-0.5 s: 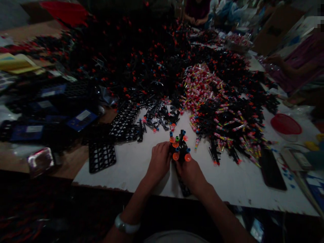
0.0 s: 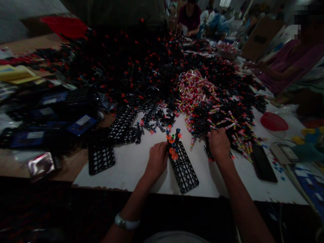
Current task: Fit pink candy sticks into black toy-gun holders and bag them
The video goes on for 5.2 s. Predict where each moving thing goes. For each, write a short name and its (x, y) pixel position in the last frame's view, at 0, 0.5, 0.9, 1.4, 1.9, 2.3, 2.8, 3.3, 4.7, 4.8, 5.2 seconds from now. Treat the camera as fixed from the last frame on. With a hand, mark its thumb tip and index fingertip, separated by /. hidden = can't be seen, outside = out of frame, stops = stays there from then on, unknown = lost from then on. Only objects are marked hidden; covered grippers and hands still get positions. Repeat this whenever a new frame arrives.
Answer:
black perforated rack: (183, 169) (184, 174) (182, 174) (187, 169) (187, 173) (186, 174) (186, 173) (186, 172) (182, 168) (184, 162) (186, 170)
black toy gun with orange tip: (213, 130) (193, 144) (192, 153) (188, 164) stops
black toy gun with orange tip: hidden hidden hidden (223, 133) (196, 142) (188, 137) hidden hidden hidden hidden hidden
black toy gun with orange tip: hidden hidden hidden hidden hidden hidden (197, 133) (204, 136) (192, 166) (185, 169) (188, 162)
left hand: (165, 153)/(169, 145) (175, 162)/(172, 147) (170, 160)/(171, 145) (169, 159)/(170, 149) (177, 165)/(174, 162) (175, 165)/(175, 163) (175, 164)/(175, 163) (175, 165)/(174, 163) (173, 166)/(177, 162) (173, 165)/(176, 162) (173, 166)/(174, 160)
right hand: (209, 136)/(207, 135) (180, 155)/(181, 152) (177, 164)/(176, 163) (217, 141)/(214, 139) (184, 148)/(184, 146) (182, 144)/(181, 142) (194, 141)/(191, 138) (190, 145)/(190, 142) (181, 169)/(179, 165) (181, 170)/(179, 166) (213, 146)/(207, 143)

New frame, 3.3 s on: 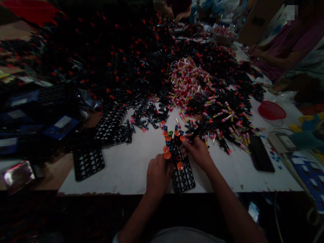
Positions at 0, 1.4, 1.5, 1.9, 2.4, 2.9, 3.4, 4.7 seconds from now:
black perforated rack: (182, 169) (177, 165) (179, 159) (182, 167) (183, 167) (179, 163) (176, 156) (181, 154)
black toy gun with orange tip: (197, 132) (185, 167) (177, 171) (178, 153) stops
black toy gun with orange tip: hidden (204, 146) (204, 146) (204, 146) (199, 147) (206, 143) (178, 170) (181, 163)
left hand: (170, 162)/(169, 161) (168, 164)/(172, 160) (168, 163)/(171, 159) (168, 164)/(169, 158) (175, 167)/(169, 155) (174, 170)/(167, 156) (170, 171)/(170, 158) (175, 172)/(171, 156)
right hand: (184, 141)/(185, 138) (176, 167)/(175, 163) (177, 168)/(174, 164) (209, 141)/(203, 137) (200, 133)/(193, 132) (193, 152)/(193, 148) (176, 166)/(173, 162) (213, 138)/(207, 132)

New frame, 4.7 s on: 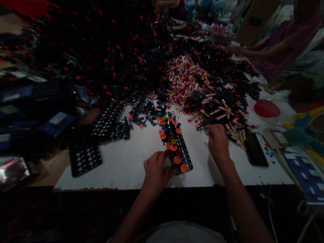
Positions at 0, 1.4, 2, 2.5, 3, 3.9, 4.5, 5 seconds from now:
black perforated rack: (179, 151) (180, 152) (180, 151) (181, 151) (181, 152) (180, 158) (179, 165) (181, 163)
black toy gun with orange tip: (207, 124) (189, 170) (187, 172) (174, 196) stops
black toy gun with orange tip: hidden hidden hidden (201, 123) (199, 170) (186, 205) stops
black toy gun with orange tip: hidden hidden hidden hidden hidden (217, 129) (199, 136) (180, 147)
right hand: (209, 134)/(204, 129) (177, 168)/(175, 166) (187, 155)/(184, 154) (197, 130)/(199, 130) (182, 171)/(179, 170) (213, 132)/(215, 135) (184, 148)/(187, 146) (179, 148)/(177, 147)

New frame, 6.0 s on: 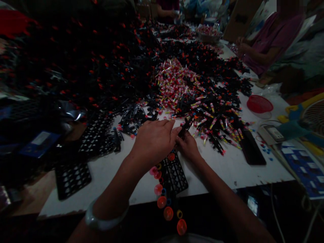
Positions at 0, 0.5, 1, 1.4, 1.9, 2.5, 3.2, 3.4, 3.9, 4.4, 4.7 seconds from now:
black toy gun with orange tip: (186, 127) (184, 126) (176, 118) hidden hidden hidden hidden hidden hidden hidden hidden
black toy gun with orange tip: hidden hidden hidden (218, 120) (188, 130) (185, 135) hidden hidden hidden hidden hidden
black toy gun with orange tip: hidden hidden hidden hidden hidden hidden hidden (209, 127) (189, 147) (177, 163) hidden
left hand: (179, 128)/(174, 124) (177, 128)/(174, 118) (180, 125)/(176, 108) (180, 125)/(177, 120) (179, 126)/(178, 115) (181, 126)/(179, 120) (184, 126)/(179, 129) (184, 126)/(179, 129) (184, 127)/(178, 129) (187, 129)/(178, 127) (178, 129)/(173, 128)
right hand: (174, 136)/(176, 132) (174, 137)/(173, 135) (170, 142)/(166, 136) (213, 119)/(216, 121) (177, 139)/(177, 138) (175, 142)/(172, 139) (201, 127)/(200, 127) (207, 131)/(209, 129) (174, 157)/(174, 156) (175, 162)/(170, 160) (178, 136)/(178, 133)

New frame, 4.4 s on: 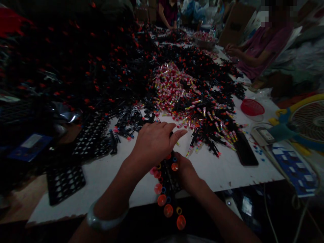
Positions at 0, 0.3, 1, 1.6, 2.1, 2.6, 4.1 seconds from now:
black toy gun with orange tip: hidden hidden hidden (198, 137) (189, 153) (173, 169) (172, 172)
left hand: (184, 131)/(176, 129) (176, 131)/(171, 130) (179, 134)/(175, 129) (181, 134)/(175, 129) (180, 134)/(175, 129) (181, 133)/(175, 126) (179, 135)/(178, 128)
right hand: (173, 163)/(167, 162) (176, 137)/(175, 135) (174, 146)/(174, 144) (187, 148)/(193, 144) (172, 163)/(171, 163) (174, 162)/(170, 163) (177, 149)/(175, 148)

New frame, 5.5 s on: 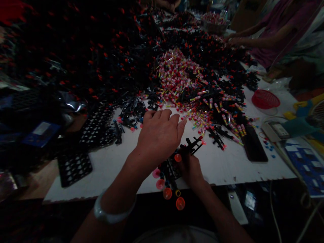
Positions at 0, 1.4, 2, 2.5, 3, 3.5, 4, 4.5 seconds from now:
black perforated rack: (171, 165) (167, 162) (167, 164) (161, 168) (167, 163) (169, 163) (168, 164) (169, 161)
black toy gun with orange tip: hidden hidden (206, 134) (184, 156) (166, 169) hidden hidden hidden
black toy gun with orange tip: hidden hidden hidden hidden (213, 127) (195, 131) hidden hidden
left hand: (186, 122)/(181, 120) (186, 129)/(185, 117) (194, 139)/(188, 117) (189, 135)/(189, 118) (193, 140)/(188, 117) (188, 133)/(188, 117) (188, 132)/(187, 118) (188, 130)/(186, 118)
right hand: (176, 158)/(174, 155) (197, 139)/(192, 136) (200, 147)/(202, 148) (171, 157)/(168, 152) (211, 136)/(212, 132) (181, 140)/(179, 138) (194, 133)/(189, 128) (221, 126)/(223, 120)

